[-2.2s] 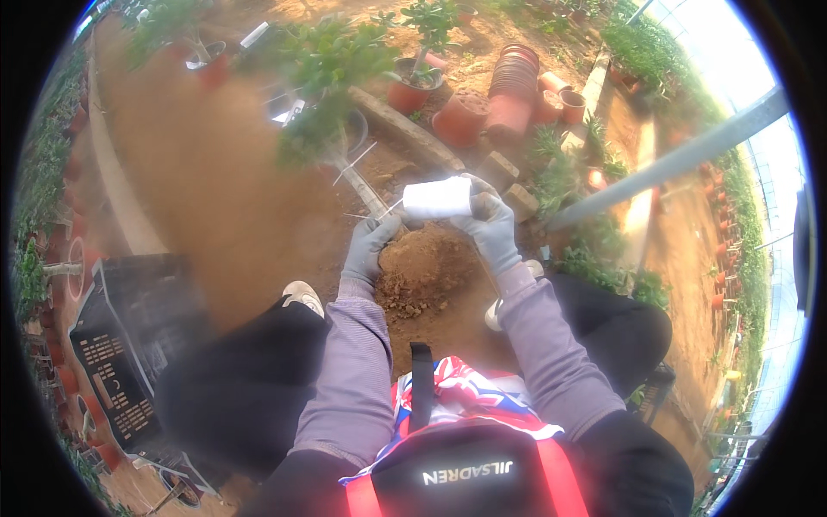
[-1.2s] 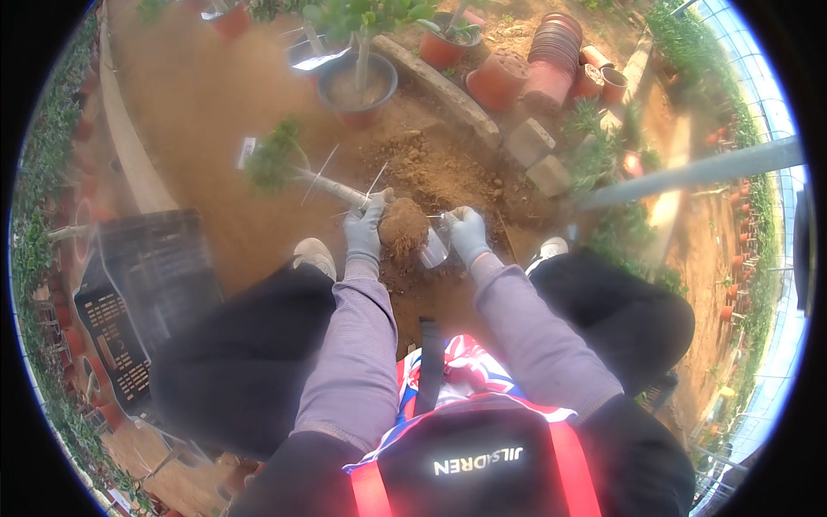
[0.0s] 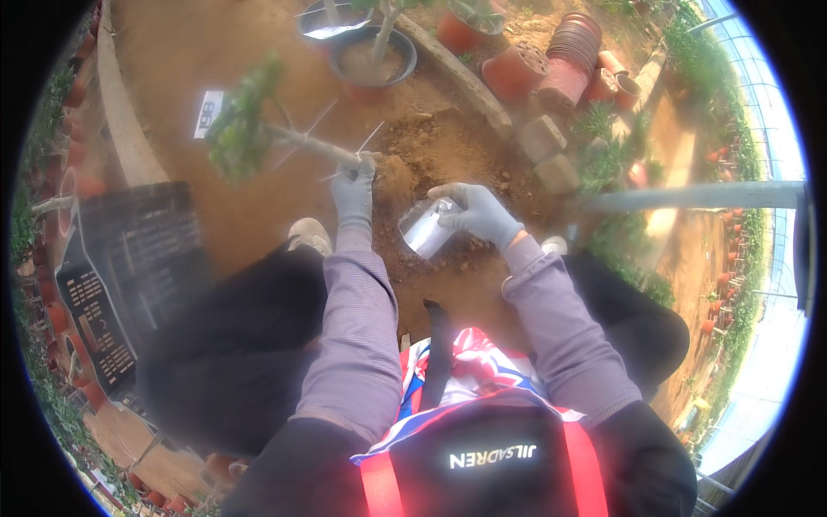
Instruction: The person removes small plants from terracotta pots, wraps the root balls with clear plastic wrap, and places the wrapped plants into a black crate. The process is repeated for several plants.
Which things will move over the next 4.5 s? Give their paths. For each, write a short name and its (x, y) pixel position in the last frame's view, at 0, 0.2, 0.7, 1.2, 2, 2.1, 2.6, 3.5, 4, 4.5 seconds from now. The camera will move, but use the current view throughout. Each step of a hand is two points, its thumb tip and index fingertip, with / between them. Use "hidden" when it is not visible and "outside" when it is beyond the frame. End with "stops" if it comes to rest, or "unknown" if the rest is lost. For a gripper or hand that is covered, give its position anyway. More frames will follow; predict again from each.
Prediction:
jade plant with white zip ties on its trunk: (314, 146) (338, 138) (358, 124) (332, 111) (344, 54) (341, 55) (422, 29) (452, 2) (450, 34) (410, 40)
roll of clear plastic wrap: (430, 229) (442, 180) (455, 195) (444, 232) (465, 239) (441, 240) (562, 116) (548, 96) (574, 109) (533, 158)
left hand: (371, 153)/(366, 152) (396, 151)/(393, 149) (432, 158)/(425, 146) (415, 135)/(402, 124) (445, 96)/(432, 90) (450, 101)/(430, 88) (481, 141)/(477, 107) (479, 104)/(456, 94) (498, 131)/(499, 103) (457, 94)/(456, 93)
right hand: (436, 222)/(429, 193) (471, 171)/(463, 137) (465, 168)/(471, 151) (443, 244)/(446, 210) (489, 241)/(481, 211) (451, 223)/(453, 214) (520, 157)/(529, 131) (536, 142)/(534, 115) (564, 136)/(545, 115) (488, 169)/(481, 166)

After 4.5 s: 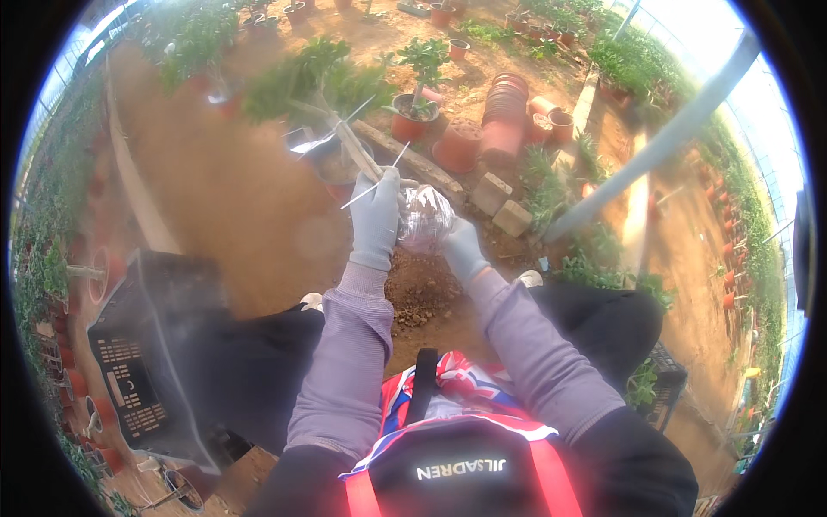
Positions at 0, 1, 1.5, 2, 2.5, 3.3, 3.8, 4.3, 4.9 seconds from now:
jade plant with white zip ties on its trunk: (351, 145) (356, 100) (431, 86) (347, 86) (436, 72) (402, 105) (447, 115) (662, 180) (668, 382)
roll of clear plastic wrap: (446, 199) (422, 275) (493, 134) (431, 290) (495, 138) (474, 259) (465, 295) hidden hidden
left hand: (389, 173)/(391, 173) (409, 169)/(411, 159) (451, 210)/(438, 163) (385, 170)/(393, 149) (464, 200)/(418, 138) (433, 191)/(434, 169) (456, 220)/(451, 182) (528, 216)/(522, 134) (390, 158)/(392, 130)
right hand: (426, 220)/(425, 222) (416, 265)/(425, 247) (483, 167)/(472, 155) (445, 269)/(438, 255) (493, 163)/(486, 134) (450, 212)/(457, 212) (464, 242)/(462, 236) (553, 220)/(562, 192) (637, 368)/(639, 364)

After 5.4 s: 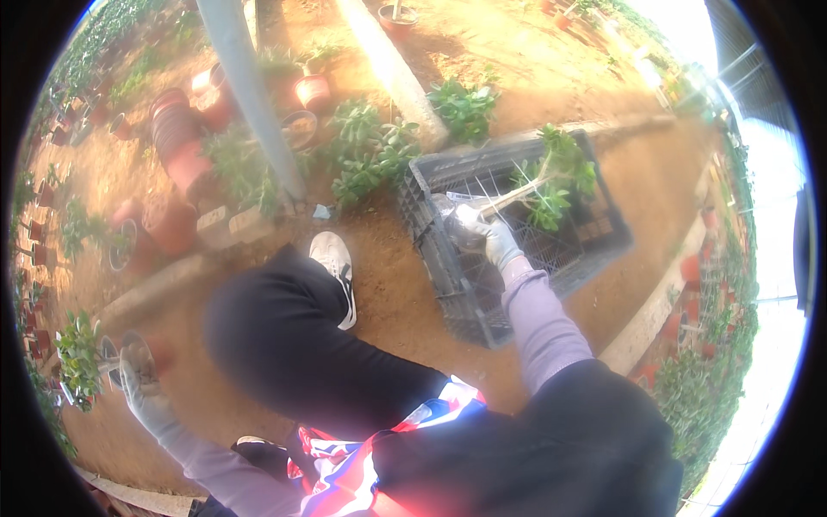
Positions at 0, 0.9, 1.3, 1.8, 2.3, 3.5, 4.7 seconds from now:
jade plant with white zip ties on its trunk: (517, 195) (501, 204) (497, 204) (496, 202) (500, 199) hidden hidden
jade plant with a forked trunk: (93, 362) (93, 362) (93, 362) (93, 362) (93, 362) (117, 331) (113, 348)
white printed label: (118, 379) (118, 379) (118, 379) (118, 379) (118, 379) (118, 379) (222, 275)
left hand: (121, 367)/(121, 348) (145, 358)/(140, 340) (149, 353)/(152, 336) (154, 349)/(157, 333) (153, 351)/(156, 335) (147, 329)/(139, 337) (171, 358)/(157, 356)
right hand: (470, 221)/(469, 209) (459, 248)/(449, 233) (455, 244)/(447, 230) (448, 238)/(444, 226) (452, 234)/(450, 233) (210, 357)/(213, 346) (236, 264)/(239, 262)

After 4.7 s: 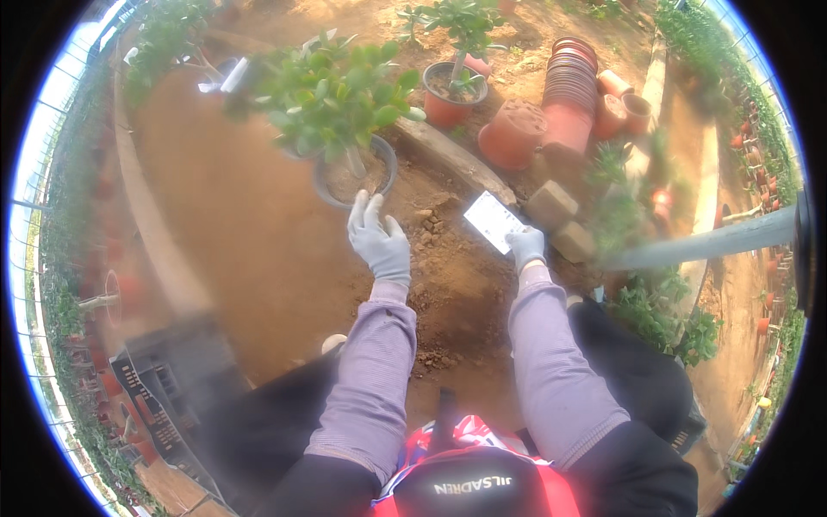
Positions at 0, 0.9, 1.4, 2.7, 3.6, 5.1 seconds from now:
jade plant with a forked trunk: (345, 127) (355, 208) (364, 276) (341, 293) (316, 285) (333, 265)
terracotta-colored pot with a dark rim: (355, 174) (413, 242) (459, 316) (444, 301) (372, 291) (513, 127)
white printed label: (495, 222) (514, 246) (502, 254) stops
left hand: (392, 218)/(384, 200) (412, 218)/(414, 222) (427, 260)/(428, 260) (418, 282)/(422, 275) (391, 237)/(405, 221) (376, 249)/(398, 247)
right hand: (508, 228)/(507, 229) (444, 228)/(453, 228) (493, 285)/(495, 302) (483, 270)/(476, 272) (439, 277)/(458, 195) (520, 118)/(526, 75)

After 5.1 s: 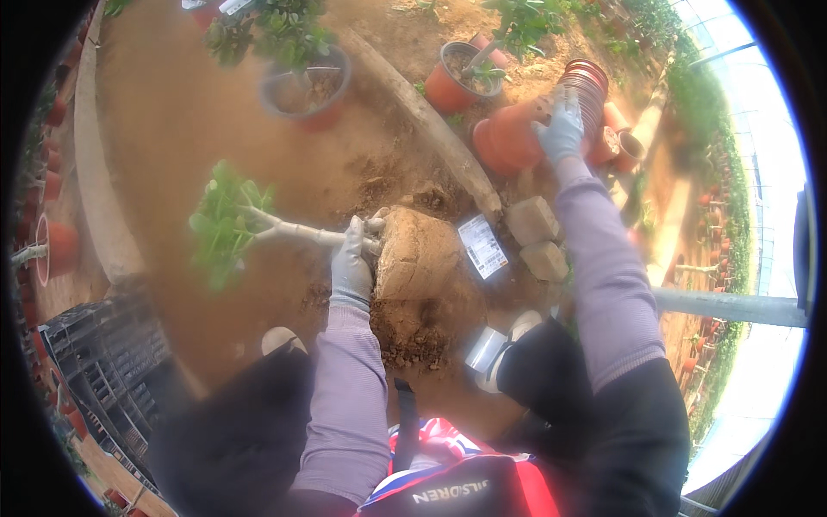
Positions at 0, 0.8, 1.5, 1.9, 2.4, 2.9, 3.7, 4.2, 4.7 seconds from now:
jade plant with a forked trunk: (319, 237) (317, 208) (319, 211) (317, 201) (337, 195) (318, 208) (313, 205) (307, 217) (321, 204)
left hand: (353, 220)/(375, 223) (367, 227)/(377, 240) (357, 224)/(367, 237) (367, 230)/(381, 237) (366, 233)/(373, 234) (365, 238)/(380, 235) (362, 237)/(376, 232) (364, 240)/(370, 236) (379, 235)/(374, 239)
right hand: (528, 122)/(550, 85) (397, 265)/(415, 231) (409, 264)/(419, 235) (398, 293)/(404, 235) (416, 246)/(434, 232) (398, 294)/(405, 238) (403, 284)/(399, 243) (378, 262)/(399, 247) (404, 239)/(406, 225)

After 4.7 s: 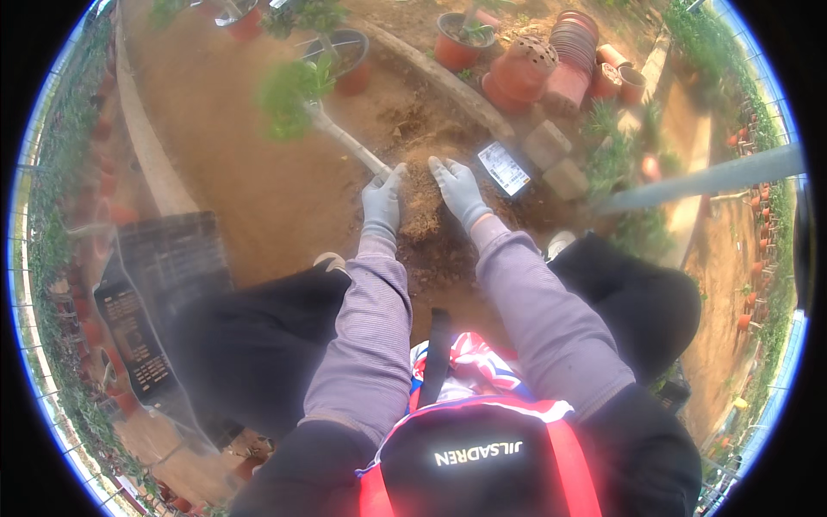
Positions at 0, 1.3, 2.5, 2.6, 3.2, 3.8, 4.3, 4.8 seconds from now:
roll of clear plastic wrap: (523, 256) (523, 256) (523, 256) (523, 256) (523, 256) (523, 256) (497, 244) (455, 174)
jade plant with a forked trunk: (351, 145) (324, 147) (317, 143) (317, 145) (341, 136) (346, 139) (351, 139) (351, 117)
left hand: (403, 163)/(400, 170) (374, 163)/(374, 159) (370, 161)/(370, 157) (369, 163)/(370, 159) (393, 163)/(392, 157) (394, 165)/(390, 157) (402, 173)/(399, 161) (417, 172)/(422, 156)
right hand: (425, 164)/(428, 159) (432, 184)/(432, 163) (390, 181)/(400, 169) (390, 179)/(400, 172) (407, 181)/(428, 171) (485, 210)/(479, 202) (506, 234)/(510, 232) (482, 183)/(486, 161)

